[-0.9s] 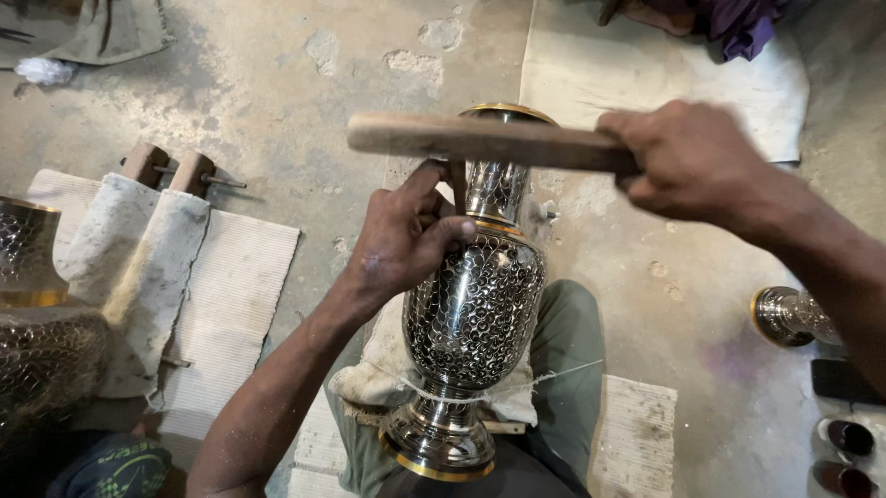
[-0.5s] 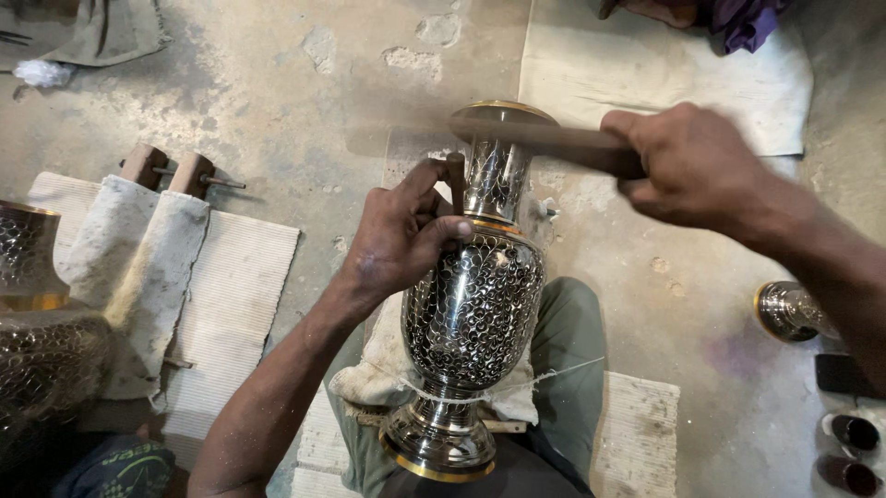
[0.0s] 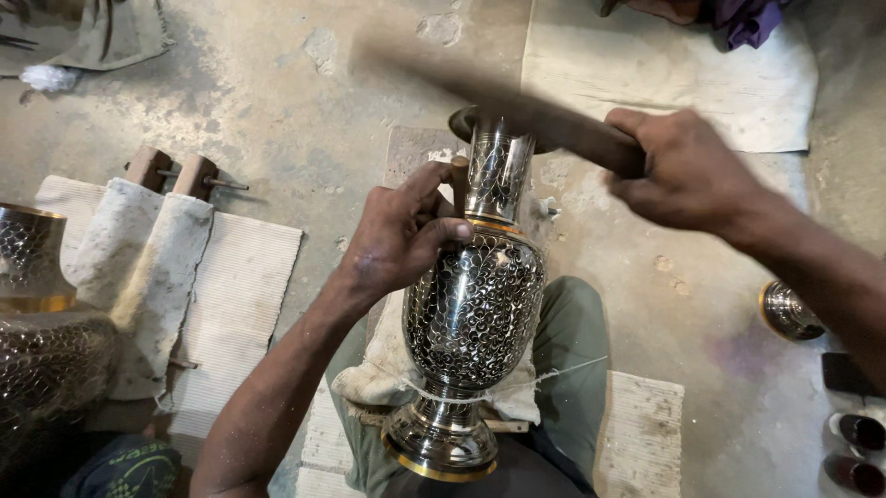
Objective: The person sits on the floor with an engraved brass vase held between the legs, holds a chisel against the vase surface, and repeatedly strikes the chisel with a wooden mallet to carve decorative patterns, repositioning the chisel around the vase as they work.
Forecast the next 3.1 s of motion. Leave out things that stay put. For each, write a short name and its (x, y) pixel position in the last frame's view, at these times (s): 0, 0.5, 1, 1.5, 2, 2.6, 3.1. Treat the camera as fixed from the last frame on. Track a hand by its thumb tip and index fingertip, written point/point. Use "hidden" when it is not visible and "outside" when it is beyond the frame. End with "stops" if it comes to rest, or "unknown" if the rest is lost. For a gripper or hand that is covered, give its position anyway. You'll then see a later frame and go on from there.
wooden mallet stick: (509, 109) (514, 159) (568, 126) (587, 122) (552, 153) (601, 139) (551, 187)
small chisel: (460, 190) (458, 201) (489, 202) (483, 205) (483, 208) (485, 213) (487, 218)
left hand: (465, 223)/(464, 174) (464, 229)/(460, 188) (486, 233)/(498, 192) (481, 239)/(490, 186) (481, 241)/(491, 194) (482, 246)/(498, 191) (485, 245)/(501, 202)
right hand: (621, 173)/(618, 154) (627, 187)/(632, 164) (609, 233)/(626, 225) (623, 208)/(634, 201) (623, 221)/(633, 200) (618, 228)/(635, 226) (631, 234)/(641, 224)

